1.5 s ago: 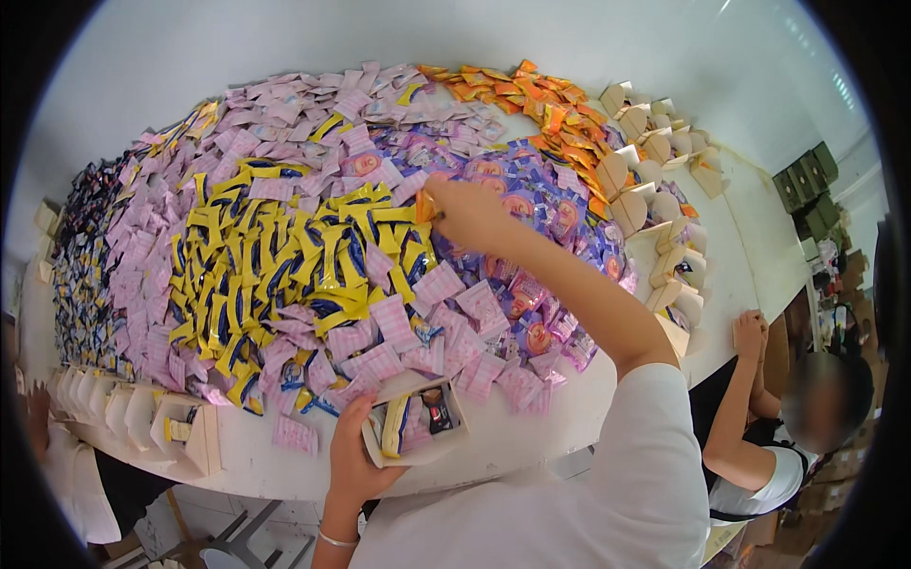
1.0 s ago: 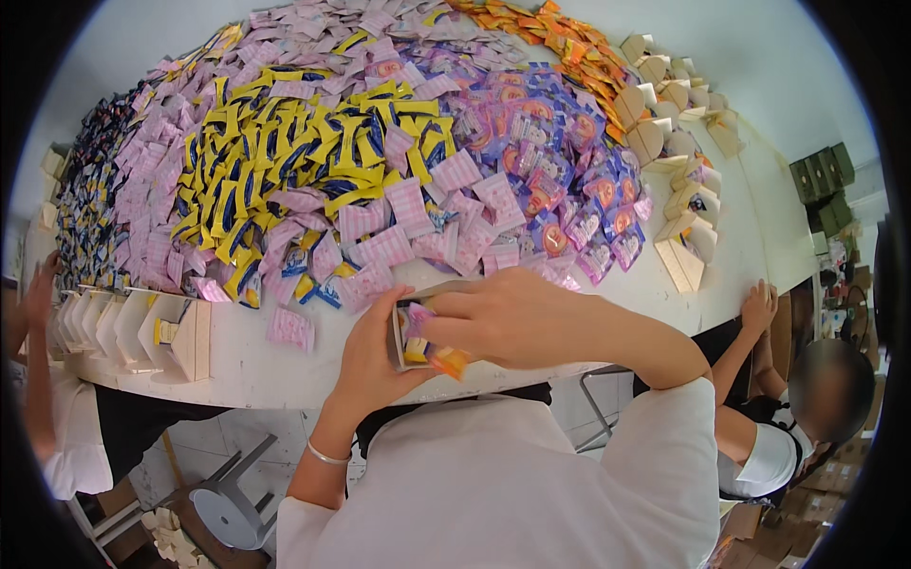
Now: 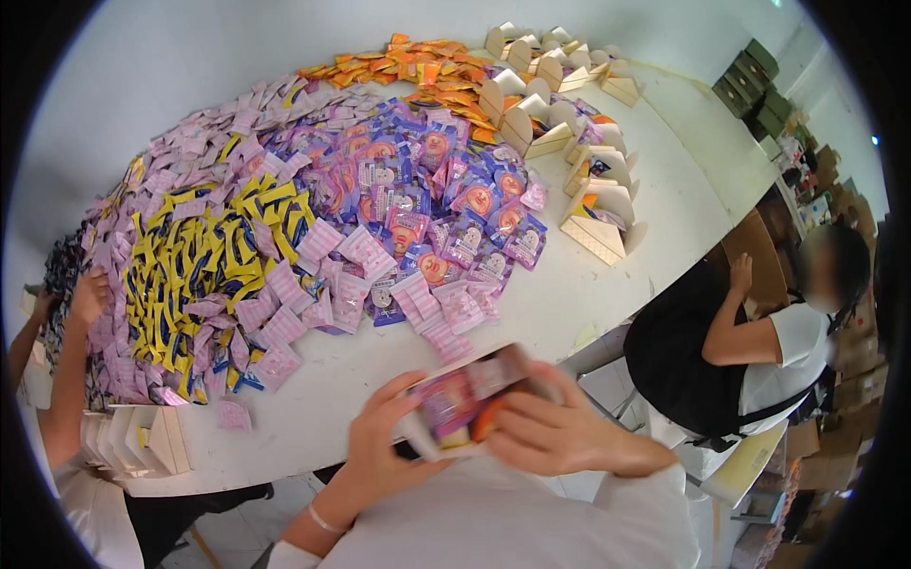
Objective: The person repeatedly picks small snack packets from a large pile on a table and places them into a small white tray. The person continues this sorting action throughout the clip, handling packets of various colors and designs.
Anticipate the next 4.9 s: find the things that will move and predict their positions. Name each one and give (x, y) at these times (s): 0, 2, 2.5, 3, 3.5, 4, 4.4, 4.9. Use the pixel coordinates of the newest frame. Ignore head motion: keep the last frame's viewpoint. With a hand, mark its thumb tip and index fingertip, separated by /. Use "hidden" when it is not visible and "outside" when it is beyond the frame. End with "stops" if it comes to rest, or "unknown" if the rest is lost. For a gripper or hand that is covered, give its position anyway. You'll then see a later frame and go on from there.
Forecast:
small cream cardboard tray: (477, 400) (595, 234) stops
small cream cardboard tray: (161, 438) (203, 438) (364, 387) (362, 383) (365, 381) (360, 376) (341, 374) (359, 369)
bunch of yellow, orange and purple snack packets: hidden hidden hidden (369, 59) (388, 155) (338, 347) (337, 373) (351, 386)
left hand: (459, 445)/(420, 386) (224, 465)/(167, 475) (371, 425)/(338, 378) (357, 415)/(340, 386) (364, 423)/(323, 370) (371, 412)/(316, 350) (375, 405)/(309, 340) (373, 405)/(314, 349)
right hand: (506, 429)/(502, 427) (192, 242)/(181, 234) (372, 86)/(371, 71) (366, 60)/(371, 59) (368, 159)/(375, 143) (349, 353)/(336, 325) (353, 401)/(313, 346) (367, 395)/(355, 380)

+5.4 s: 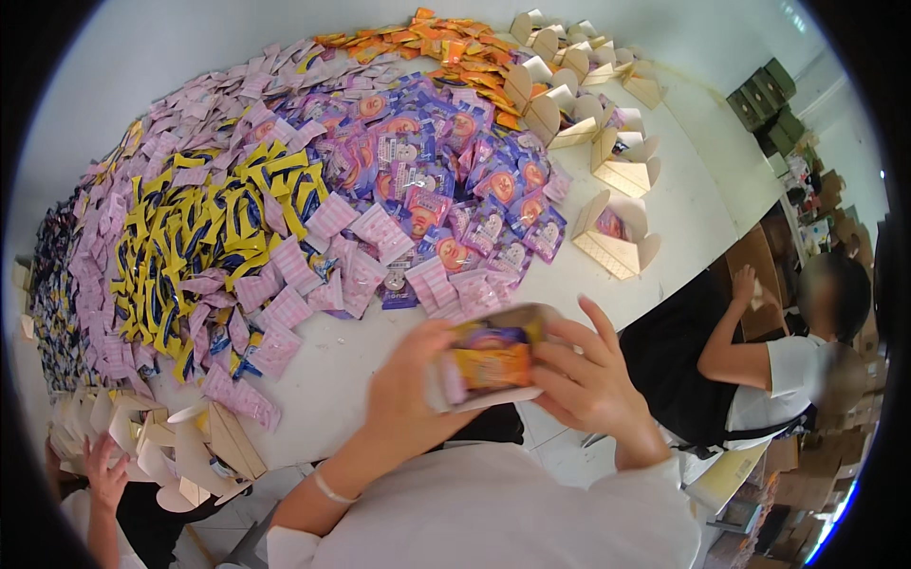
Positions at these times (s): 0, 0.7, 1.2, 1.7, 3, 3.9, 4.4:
small cream cardboard tray: (491, 358) (605, 224) stops
small cream cardboard tray: (221, 448) (217, 459) (205, 412) (291, 380) (289, 359) stops
bunch of yellow, orange and purple snack packets: hidden hidden hidden hidden (179, 223) (373, 54) (334, 94)
pink checkered snack packet: (256, 407) (256, 407) (256, 377) hidden hidden hidden hidden
left hand: (481, 402)/(447, 332) (278, 483)/(209, 500) (250, 431)/(189, 447) (331, 427)/(272, 390) (322, 411)/(261, 365) (321, 424)/(261, 374) (319, 409)/(260, 370)
right hand: (534, 390)/(544, 375) (613, 222)/(626, 193) (281, 373)/(242, 347) (219, 200)/(214, 195) (196, 230)/(185, 227) (384, 59)/(373, 47) (326, 111)/(343, 92)

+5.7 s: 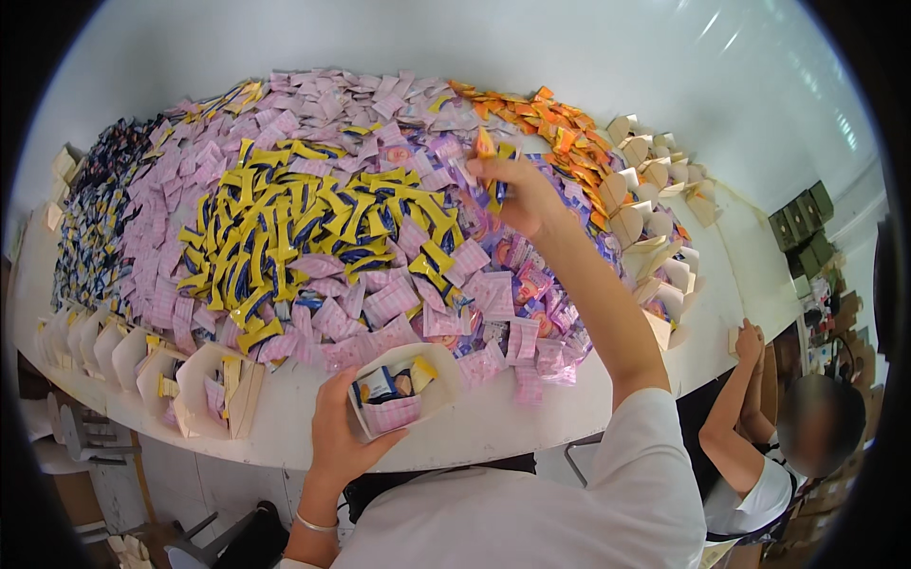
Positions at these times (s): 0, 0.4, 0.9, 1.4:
small cream cardboard tray: (406, 391) (403, 415) (416, 406) (604, 414)
bunch of yellow, orange and purple snack packets: (491, 168) (420, 402) (420, 408) (597, 418)
left hand: (401, 430)/(353, 372) (421, 440)/(365, 374) (418, 436)/(376, 379) (559, 461)/(568, 398)
right hand: (471, 171)/(469, 152) (435, 425)/(409, 381) (439, 445)/(431, 401) (622, 443)/(624, 439)

